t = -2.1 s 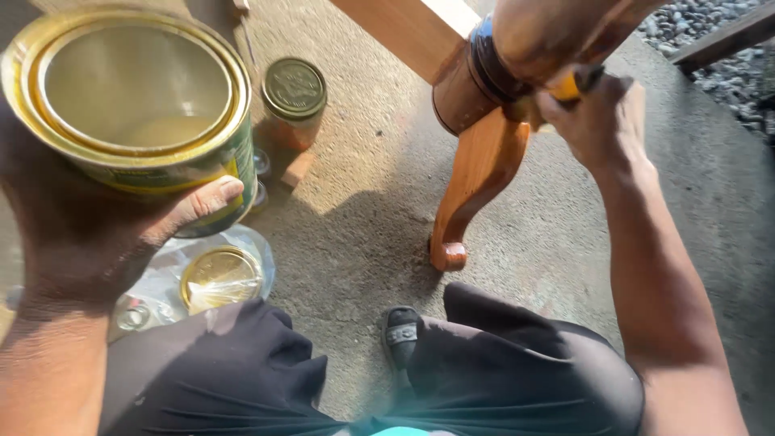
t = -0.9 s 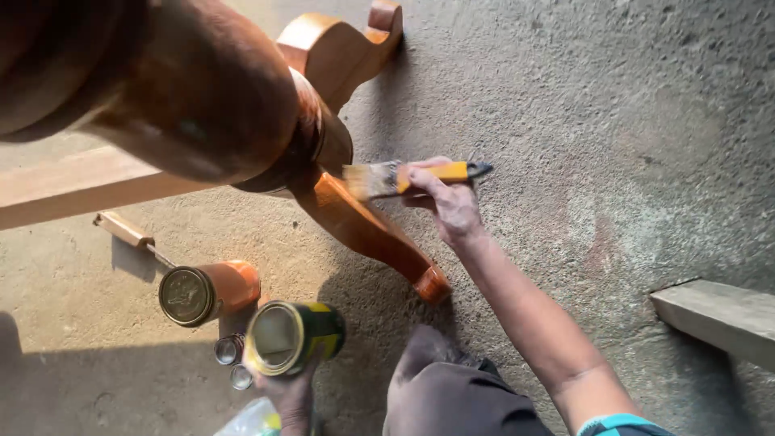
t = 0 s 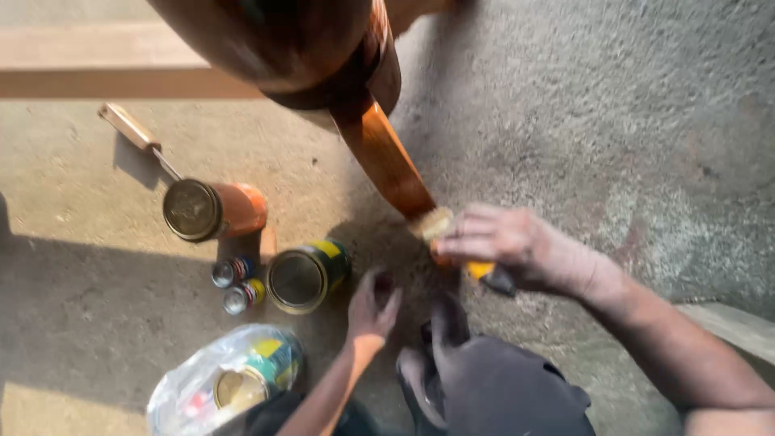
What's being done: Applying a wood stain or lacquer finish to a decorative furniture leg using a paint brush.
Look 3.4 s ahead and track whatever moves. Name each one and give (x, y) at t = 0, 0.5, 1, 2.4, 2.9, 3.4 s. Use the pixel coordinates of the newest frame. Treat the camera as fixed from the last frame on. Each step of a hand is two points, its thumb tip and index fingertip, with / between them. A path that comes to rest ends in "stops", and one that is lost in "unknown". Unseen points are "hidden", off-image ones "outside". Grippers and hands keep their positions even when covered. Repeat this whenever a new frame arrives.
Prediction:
yellow-handled paint brush: (465, 253) (565, 159) (549, 160) (499, 42) (498, 6) (443, 120)
left hand: (396, 295)/(383, 272) (377, 225)/(372, 193) (382, 199)/(381, 176) unknown
right hand: (469, 270)/(436, 248) (586, 163)/(578, 163) (569, 158)/(566, 154) (490, 37)/(490, 30) (481, 12)/outside (423, 113)/(422, 87)

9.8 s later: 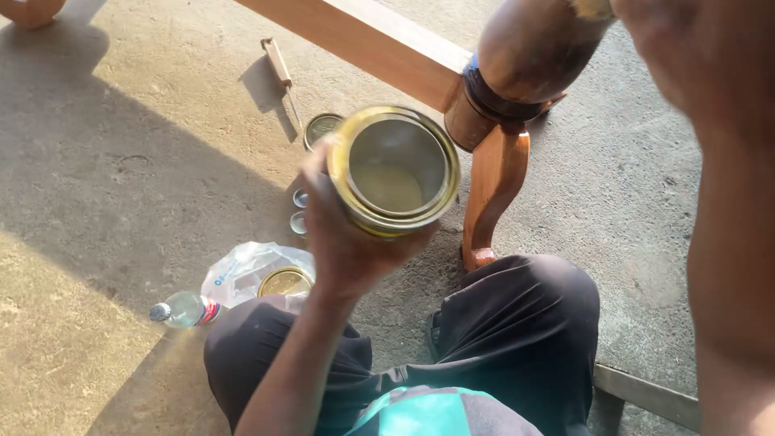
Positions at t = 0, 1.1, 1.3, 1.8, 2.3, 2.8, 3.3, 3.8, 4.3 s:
open green and yellow lacquer can: (392, 172) (409, 208) (409, 204) (407, 202) (413, 158) (407, 144) (391, 145) (391, 147) (384, 141)
yellow-handled paint brush: (593, 8) (453, 212) (460, 176) (491, 164) (703, 74) outside outside outside outside
left hand: (436, 211)/(328, 138) (450, 231)/(396, 177) (447, 225)/(395, 177) (445, 220)/(398, 174) (446, 183)/(390, 130) (434, 163)/(383, 118) (423, 167)/(367, 121) (420, 168)/(362, 121) (410, 158)/(354, 118)
right hand: (622, 24)/(623, 13) (447, 228)/(440, 213) (441, 184)/(455, 181) (473, 172)/(487, 171) (702, 68)/(704, 61) outside outside outside outside

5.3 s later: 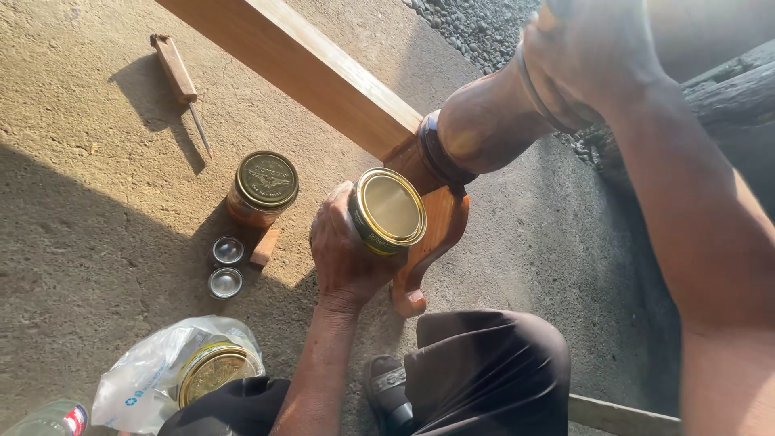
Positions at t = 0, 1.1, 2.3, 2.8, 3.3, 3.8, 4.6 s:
open green and yellow lacquer can: (383, 213) (356, 212) (347, 219) (334, 212) (333, 215) (345, 228) (312, 213)
yellow-handled paint brush: (551, 15) (488, 99) (415, 67) (426, 37) (490, 91) (497, 93) (408, 110)
left hand: (406, 233)/(351, 186) (388, 237)/(319, 186) (382, 245)/(311, 196) (371, 238)/(294, 193) (373, 244)/(292, 195) (380, 255)/(305, 206) (362, 240)/(265, 193)
right hand: (540, 43)/(556, 37) (460, 113)/(471, 106) (435, 65)/(434, 59) (440, 35)/(443, 37) (493, 88)/(497, 83) (507, 79)/(516, 66) (411, 96)/(421, 102)

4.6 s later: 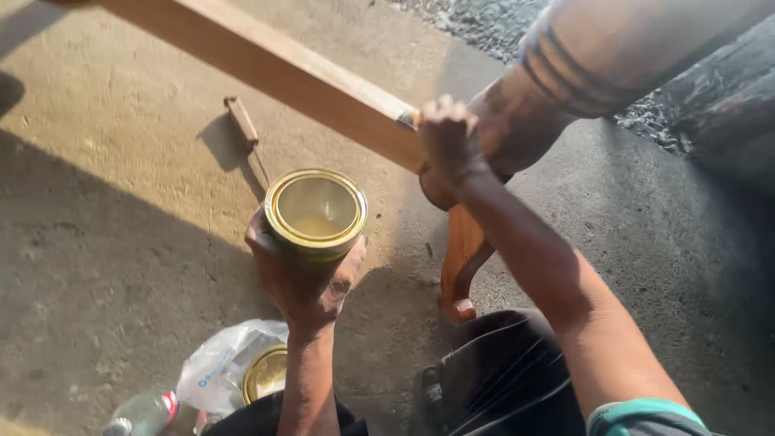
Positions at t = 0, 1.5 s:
open green and yellow lacquer can: (315, 218) (312, 198)
yellow-handled paint brush: (420, 120) (447, 93)
left hand: (363, 239)/(273, 204) (353, 212)/(264, 186)
right hand: (421, 107)/(432, 111) (438, 87)/(449, 78)

